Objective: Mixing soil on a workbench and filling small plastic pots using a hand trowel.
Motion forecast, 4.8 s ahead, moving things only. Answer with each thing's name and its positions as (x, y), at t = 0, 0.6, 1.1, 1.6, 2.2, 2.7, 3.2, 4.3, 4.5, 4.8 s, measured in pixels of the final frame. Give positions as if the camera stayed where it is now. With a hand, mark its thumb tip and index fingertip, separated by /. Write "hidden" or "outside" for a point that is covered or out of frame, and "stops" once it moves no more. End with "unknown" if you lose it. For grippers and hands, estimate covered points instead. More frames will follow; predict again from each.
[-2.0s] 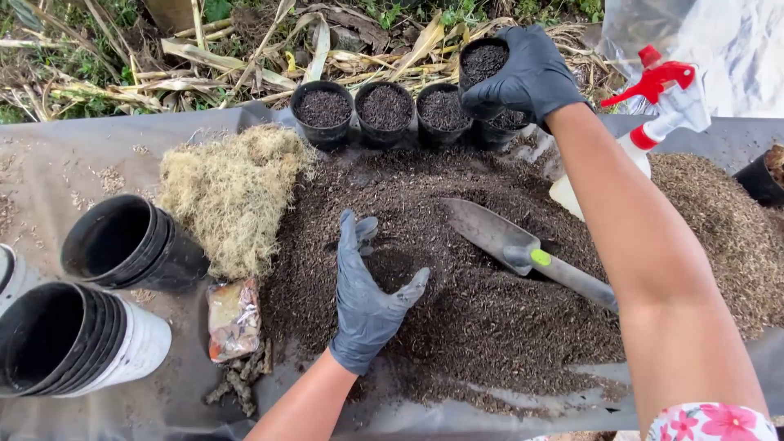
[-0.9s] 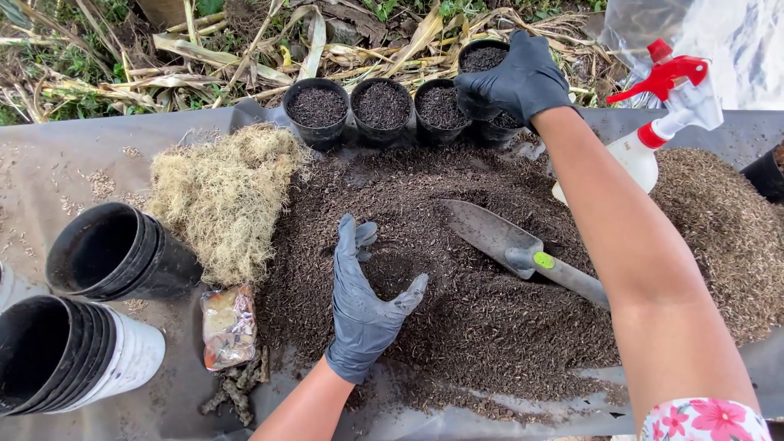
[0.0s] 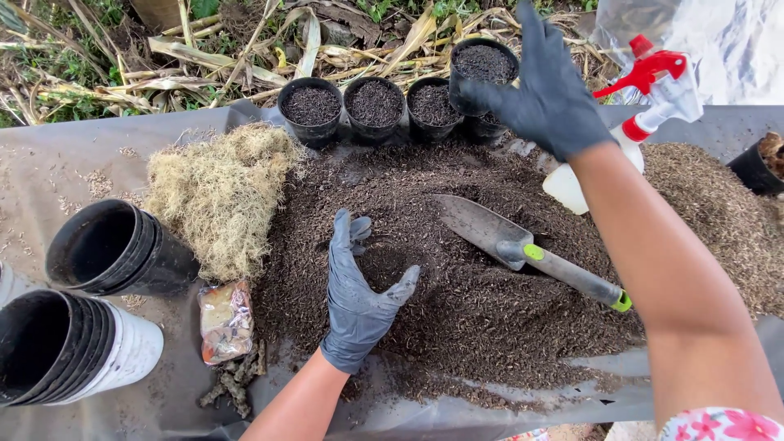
metal hand trowel with green-tipped handle: (521, 247) (514, 247) (558, 286) (512, 367) (573, 222) (540, 216) (571, 197) (513, 169) (492, 170) (470, 180)
left hand: (412, 269)/(344, 213) (410, 279)/(382, 230) (361, 209)/(340, 181) (344, 211)/(344, 203) (345, 273)/(301, 234) (369, 263)/(330, 220) (362, 191)/(332, 163) (362, 154)/(364, 142) (376, 162)/(377, 143) (381, 166)/(388, 156)
right hand: (465, 84)/outside (543, 270)/(544, 251) (570, 308)/(580, 262) (536, 363)/(516, 346) (579, 245)/(590, 226) (555, 242)/(554, 224) (575, 214)/(593, 213) (523, 197)/(524, 171) (492, 195)/(503, 179) (474, 204)/(486, 198)

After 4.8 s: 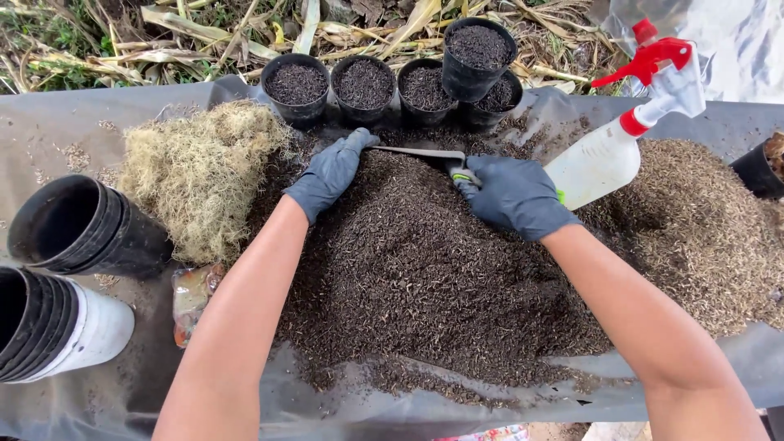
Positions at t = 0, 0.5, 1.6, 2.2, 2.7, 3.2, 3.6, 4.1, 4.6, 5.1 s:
metal hand trowel with green-tipped handle: (458, 165) (504, 183) (559, 284) (536, 332) (496, 287) (413, 325) (590, 294) (602, 299) stops
left hand: (368, 146)/(377, 137) (348, 189)/(340, 171) (329, 204)/(358, 188) (313, 199)/(356, 189) (271, 190)/(300, 164) (267, 301)/(260, 258) (341, 295)/(275, 264) (323, 241)/(291, 192) (313, 215)/(285, 178) (311, 168)/(307, 160)
right hand: (461, 191)/(474, 185) (509, 214)/(513, 198) (571, 288)/(571, 291) (551, 322)/(538, 305) (502, 311)/(513, 307) (423, 326)/(447, 323) (578, 304)/(586, 322) (596, 315)/(606, 303) (597, 307)/(607, 322) (595, 312)/(605, 313)

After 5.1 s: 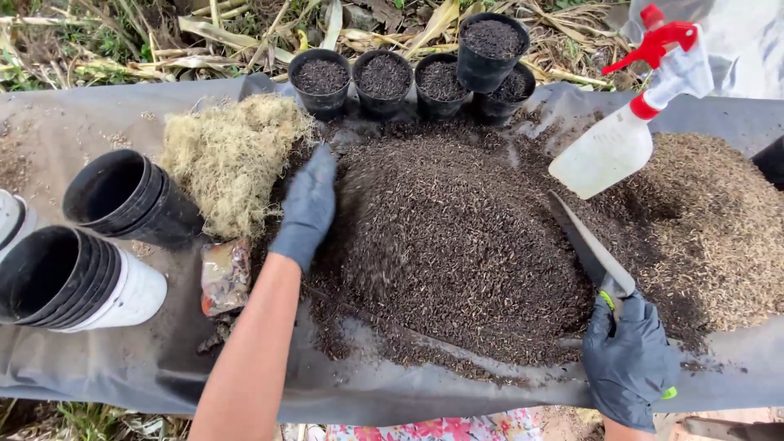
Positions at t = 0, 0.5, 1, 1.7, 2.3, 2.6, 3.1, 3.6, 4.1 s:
metal hand trowel with green-tipped handle: (611, 284) (518, 224) (483, 236) (667, 311) (573, 201) (471, 167) (555, 175) (495, 160) (452, 143)
left hand: (331, 153)/(327, 150) (365, 179)/(358, 143) (366, 185)/(364, 143) (380, 225)/(394, 158) (354, 187)/(356, 145) (399, 215)/(354, 139) (344, 218)/(363, 183) (329, 169)/(331, 145) (319, 171)/(318, 147)
right hand: (607, 300)/(617, 302) (517, 252)/(523, 245) (526, 266)/(504, 234) (662, 325)/(673, 337) (572, 227)/(588, 197) (512, 187)/(493, 167) (584, 200)/(579, 206) (514, 186)/(509, 160) (464, 158)/(460, 150)

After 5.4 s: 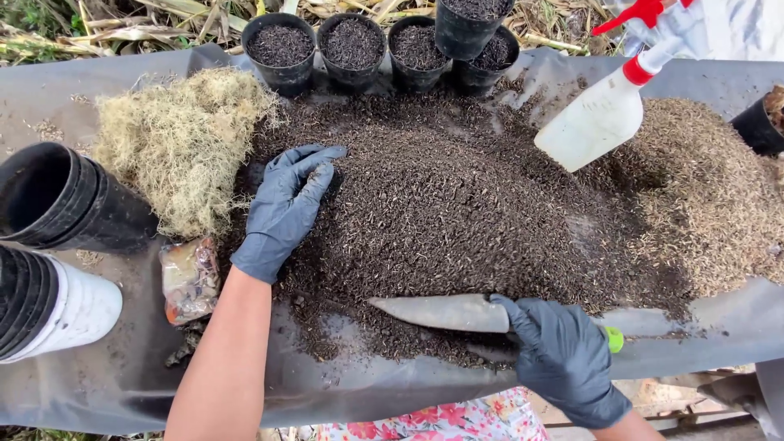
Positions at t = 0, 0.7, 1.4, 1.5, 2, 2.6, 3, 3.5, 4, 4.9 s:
metal hand trowel with green-tipped handle: (495, 316) (582, 203) (456, 186) (434, 197) (572, 188) (554, 165) (511, 130) (468, 111) (483, 131) (531, 253)
left hand: (326, 168)/(341, 151) (296, 158)/(291, 124) (271, 143)/(259, 100) (270, 143)/(257, 102) (303, 154)/(310, 129) (313, 143)/(309, 129) (290, 144)/(296, 142) (264, 148)/(265, 118) (249, 141)/(253, 107) (341, 206)/(360, 162)
right hand: (497, 334)/(500, 291) (599, 219)/(580, 208) (483, 209)/(484, 190) (477, 210)/(478, 195) (607, 203)/(571, 186) (566, 187)/(567, 161) (519, 155)/(518, 129) (481, 133)/(477, 118) (494, 141)/(481, 121) (544, 254)/(553, 254)

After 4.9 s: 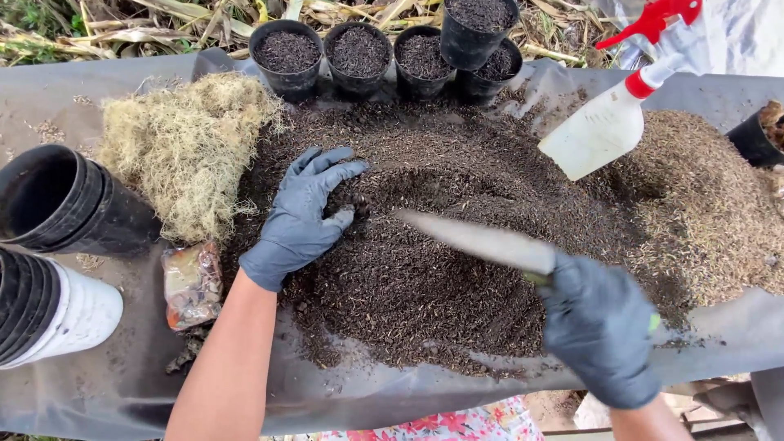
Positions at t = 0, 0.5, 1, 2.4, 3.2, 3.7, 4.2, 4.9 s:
metal hand trowel with green-tipped handle: (535, 261) (560, 242) (520, 264) (566, 342) (622, 235) (558, 218) (534, 177) (483, 176)
left hand: (346, 212)/(366, 169) (278, 160)/(293, 135) (336, 202)/(321, 154) (305, 196)/(302, 164) (299, 206)/(275, 164) (353, 190)/(339, 147) (346, 136)/(338, 113) (321, 127)/(344, 113)
right hand: (549, 263)/(558, 263) (563, 253)/(564, 245) (534, 273)/(528, 248) (585, 337)/(568, 325) (622, 253)/(624, 228) (561, 249)/(564, 225) (541, 211)/(547, 201) (523, 180)/(492, 142)

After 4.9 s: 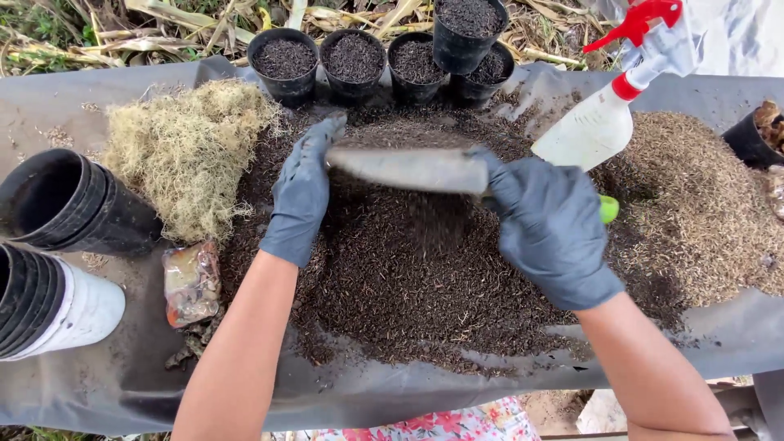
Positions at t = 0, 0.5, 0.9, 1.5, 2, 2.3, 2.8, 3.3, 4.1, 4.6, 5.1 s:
metal hand trowel with green-tipped handle: (473, 175) (547, 213) (580, 274) (542, 263) (596, 220) (577, 223) (549, 170) (536, 141) (498, 131) (422, 132) (504, 154)
left hand: (316, 129)/(340, 116) (333, 167)/(350, 143) (345, 161)/(355, 149) (352, 156)/(354, 146) (346, 163)/(356, 149) (347, 162)/(356, 148) (336, 141)/(347, 139) (312, 125)/(321, 123) (307, 137)/(332, 125) (296, 138)/(295, 118) (334, 151)/(338, 123)
right hand: (512, 179)/(479, 142) (599, 223)/(550, 210) (583, 277)/(593, 289) (547, 277)/(540, 277) (606, 247)/(603, 220) (585, 241)/(576, 214) (555, 207)/(558, 176) (535, 172)/(538, 148) (508, 144)/(498, 130) (432, 152)/(420, 137) (515, 160)/(498, 132)

